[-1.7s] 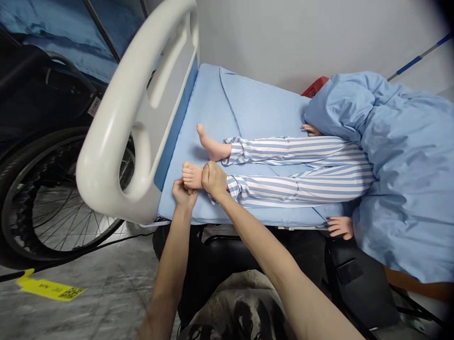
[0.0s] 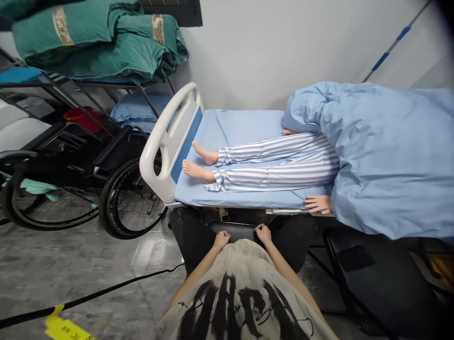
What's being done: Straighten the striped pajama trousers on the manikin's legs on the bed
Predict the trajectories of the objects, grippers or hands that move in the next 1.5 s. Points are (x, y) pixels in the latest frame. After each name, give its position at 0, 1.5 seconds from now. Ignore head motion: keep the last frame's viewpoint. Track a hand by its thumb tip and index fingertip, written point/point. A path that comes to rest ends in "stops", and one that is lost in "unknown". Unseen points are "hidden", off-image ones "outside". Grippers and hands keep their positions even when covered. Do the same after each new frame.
left hand: (230, 235)/(229, 239) (222, 217)/(220, 219)
right hand: (257, 229)/(256, 228) (261, 220)/(261, 225)

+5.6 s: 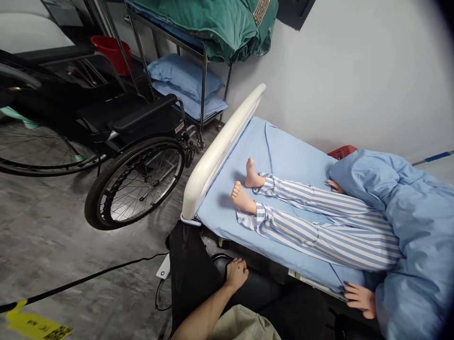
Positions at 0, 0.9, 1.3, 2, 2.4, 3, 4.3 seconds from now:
small white round device: hidden hidden outside (267, 307) (264, 318) (261, 316) (251, 320)
left hand: (243, 270)/(246, 272) (246, 271)/(247, 269) (276, 319)/(283, 292) (264, 294)/(270, 297) (259, 292)/(266, 306) (257, 288)/(261, 303) (254, 285)/(263, 307)

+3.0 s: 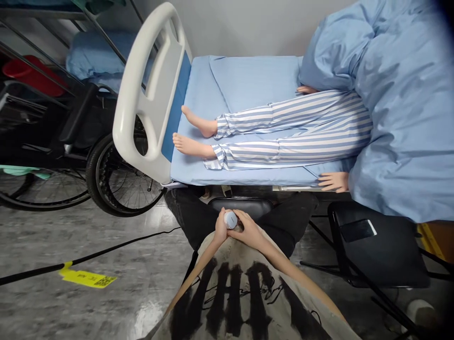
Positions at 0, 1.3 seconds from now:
right hand: (228, 230)/(229, 211) (230, 227)/(226, 226)

